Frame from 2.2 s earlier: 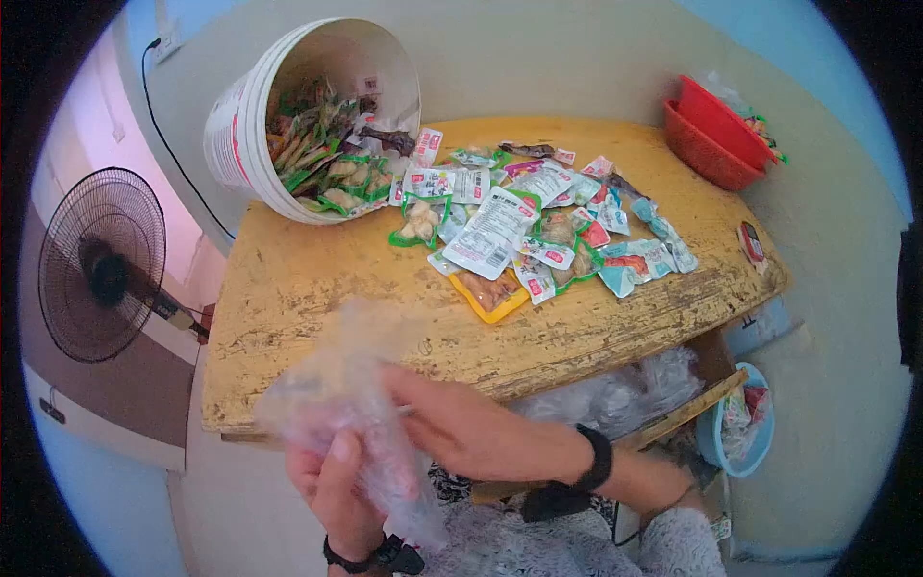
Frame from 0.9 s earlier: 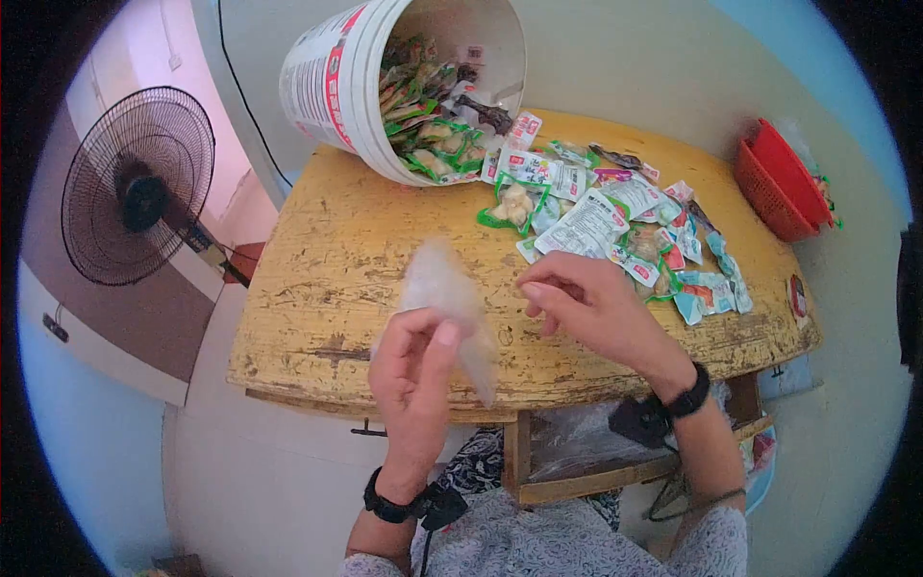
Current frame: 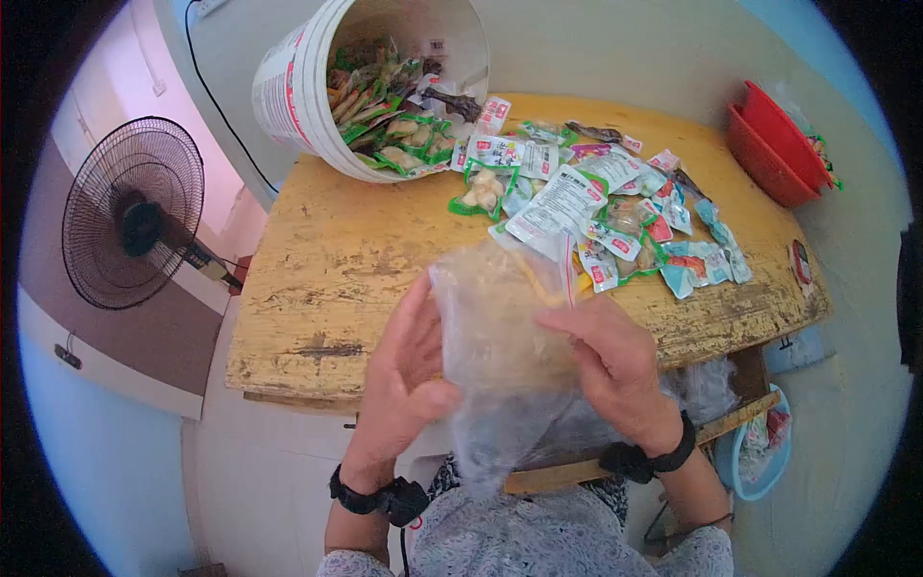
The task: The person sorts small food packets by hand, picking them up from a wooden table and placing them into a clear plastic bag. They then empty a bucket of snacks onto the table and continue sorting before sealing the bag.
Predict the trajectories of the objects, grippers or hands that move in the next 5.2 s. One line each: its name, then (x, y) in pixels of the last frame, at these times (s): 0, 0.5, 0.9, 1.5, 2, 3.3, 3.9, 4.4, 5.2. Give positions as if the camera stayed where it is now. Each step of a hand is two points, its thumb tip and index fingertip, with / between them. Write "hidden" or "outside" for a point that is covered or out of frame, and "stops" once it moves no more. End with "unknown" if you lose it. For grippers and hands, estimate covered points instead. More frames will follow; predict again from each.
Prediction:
clear plastic zip bag: (502, 339) (472, 323) (449, 327) (431, 312) (454, 319) (477, 307) (471, 322) (470, 313) (464, 314)
pink and white snack packet: (557, 211) (557, 211) (557, 211) (557, 211) (557, 211) (557, 211) (557, 211) (556, 212) (574, 189)
left hand: (466, 373)/(426, 271) (400, 325)/(390, 316) (393, 349)/(378, 327) (371, 314)/(376, 267) (501, 372)/(521, 300) (522, 325)/(512, 331) (510, 330)/(506, 330) stops
right hand: (579, 347)/(550, 320) (562, 341)/(544, 309) (542, 328)/(525, 304) (471, 363)/(441, 320) (411, 394)/(392, 335) (536, 368)/(556, 348) (555, 334)/(561, 334) (601, 206)/(608, 200) (614, 194)/(620, 182)

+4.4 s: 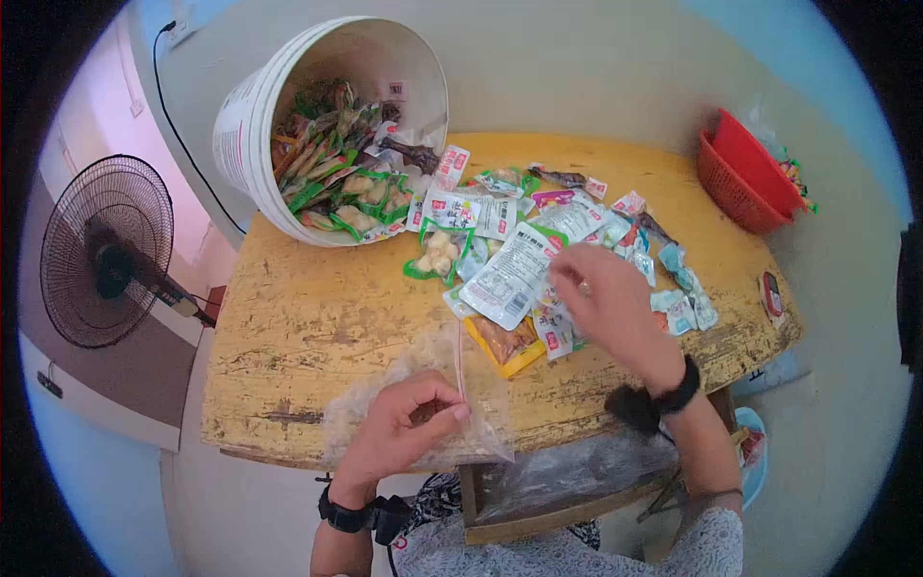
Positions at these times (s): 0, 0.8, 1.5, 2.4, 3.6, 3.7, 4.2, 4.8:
clear plastic zip bag: (421, 392) (415, 394) (427, 396) (413, 403) (409, 411) (404, 405) (364, 411) (396, 396)
pink and white snack packet: (512, 274) (530, 249) (528, 364) (549, 358) (453, 381) (445, 376) (432, 385) (455, 379)
left hand: (463, 413)/(457, 413) (464, 414)/(458, 412) (466, 411)/(457, 413) (465, 414)/(455, 414) (491, 443)/(479, 436) (488, 442)/(474, 434) (426, 445)/(419, 438) (374, 422)/(359, 385)
right hand: (553, 279)/(562, 270) (568, 265)/(575, 251) (553, 442)/(552, 417) (559, 353)/(575, 319) (495, 398)/(478, 378) (490, 399)/(475, 382) (470, 402)/(459, 375) (474, 385)/(475, 363)

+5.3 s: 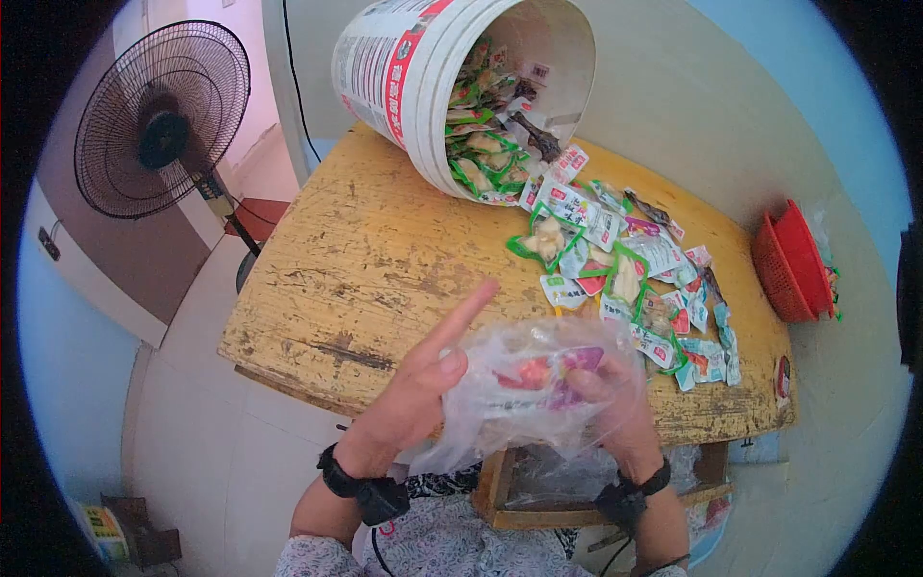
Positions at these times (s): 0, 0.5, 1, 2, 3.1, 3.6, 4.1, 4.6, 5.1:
clear plastic zip bag: (522, 389) (552, 355) (523, 347) (520, 343) (503, 331) (506, 335) (494, 332) stops
pink and white snack packet: (537, 379) (547, 343) (498, 337) (495, 307) stops
pink and white snack packet: (655, 254) (655, 254) (655, 254) (655, 254) (694, 266) (708, 313) (632, 415) (570, 443) (553, 450)
left hand: (452, 351)/(488, 292) (394, 296)/(508, 271) (472, 377)/(478, 312) (397, 346)/(382, 267) (568, 404)/(561, 379) (563, 403)/(563, 375) (627, 470)/(626, 425) (565, 464)/(566, 433) (553, 471)/(549, 433)
right hand: (568, 375)/(568, 361) (597, 337)/(609, 363) (612, 332)/(584, 329) (633, 374)/(627, 364) (692, 273)/(692, 259) (743, 326)/(730, 332) (661, 450)/(655, 426) (670, 460)/(651, 457) (673, 455)/(655, 446)

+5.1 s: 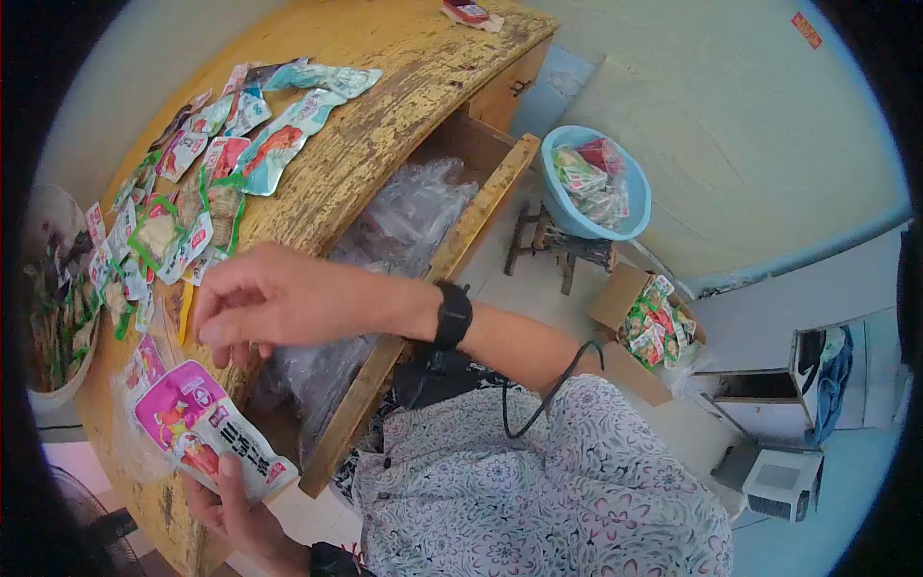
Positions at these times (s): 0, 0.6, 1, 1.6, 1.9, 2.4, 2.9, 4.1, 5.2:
clear plastic zip bag: (144, 404) (144, 404) (144, 404) (156, 402) (156, 402) (148, 424) (164, 414) (160, 424) (163, 424)
pink and white snack packet: (213, 436) (238, 456) (251, 414) (213, 346) (203, 360) (164, 417) (170, 450) (162, 460) (162, 460)
left hand: (219, 457)/(200, 428) (245, 484)/(206, 446) (178, 482)/(144, 457) (188, 427)/(168, 424) (175, 436)/(171, 434) (184, 451)/(167, 447) (187, 475)/(169, 473) (179, 444)/(173, 443) (174, 464)/(155, 458)
right hand: (207, 336)/(209, 341) (241, 464)/(233, 426) (247, 404)/(231, 364) (257, 317)/(246, 292) (239, 337)/(231, 316) (186, 402)/(175, 381) (195, 427)/(163, 390) (112, 249)/(109, 235) (110, 183)/(108, 186)

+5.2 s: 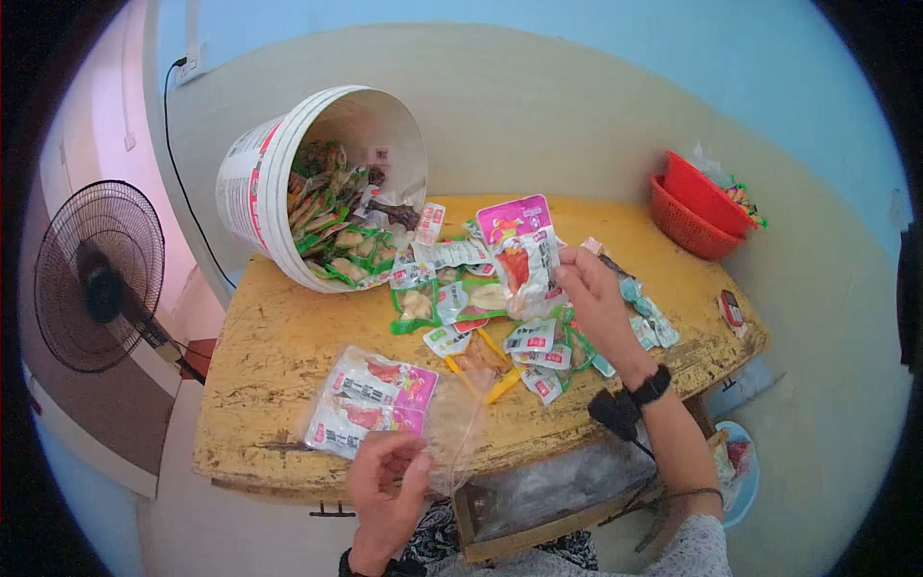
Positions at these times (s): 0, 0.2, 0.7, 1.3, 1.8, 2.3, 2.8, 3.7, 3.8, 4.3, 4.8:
pink and white snack packet: (522, 255) (492, 316) (442, 458) (464, 490) (469, 481) (496, 462) (530, 514) (532, 443) (520, 436) (531, 428) (430, 401)
left hand: (429, 462)/(413, 442) (428, 467)/(402, 435) (451, 465)/(444, 445) (495, 507)/(475, 478) (505, 498)/(483, 470) (529, 510)/(504, 464) (533, 548)/(524, 487) (449, 461)/(444, 455) (450, 461)/(447, 454) (446, 454)/(442, 447) (459, 467)/(457, 449)
right hand: (558, 269)/(548, 264) (546, 337)/(534, 325) (512, 497)/(504, 463) (515, 515)/(513, 499) (521, 516)/(524, 508) (531, 493)/(527, 486) (559, 494)/(549, 463) (586, 439)/(577, 432) (576, 437)/(565, 429) (587, 436)/(584, 422) (475, 427)/(468, 399)

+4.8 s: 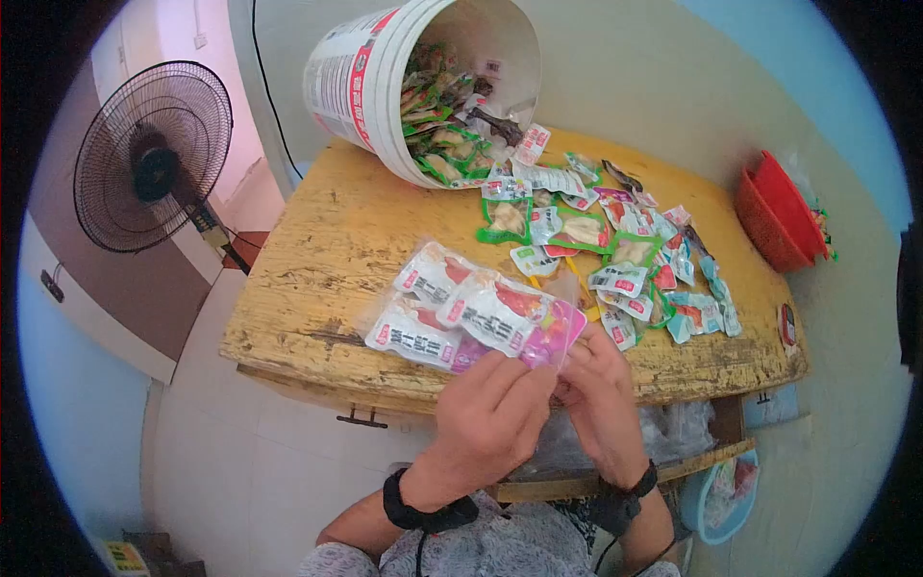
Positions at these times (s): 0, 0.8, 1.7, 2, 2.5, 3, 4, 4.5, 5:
clear plastic zip bag: (469, 314) (467, 310) (486, 314) (483, 311) (482, 311) (481, 315) (515, 331) (515, 331) (507, 327)
pink and white snack packet: (512, 317) (452, 282) stops
pink and white snack packet: (626, 211) (626, 211) (626, 211) (626, 210) (622, 191) (656, 281) (574, 416) (609, 468) (621, 391)
left hand: (536, 394)/(545, 372) (532, 382)/(532, 372) (527, 380)/(523, 374) (530, 383)/(527, 375) (530, 386)/(524, 379) (527, 380)/(523, 373) (588, 449)/(581, 416) (598, 505)/(596, 466) (546, 392)/(539, 376)
right hand: (561, 353)/(558, 322) (519, 341)/(514, 290) (674, 236)/(673, 235) (628, 231)/(654, 226) (635, 208)/(653, 199) (687, 309)/(700, 286) (574, 468)/(589, 438) (630, 477)/(631, 460) (654, 405)/(653, 387)

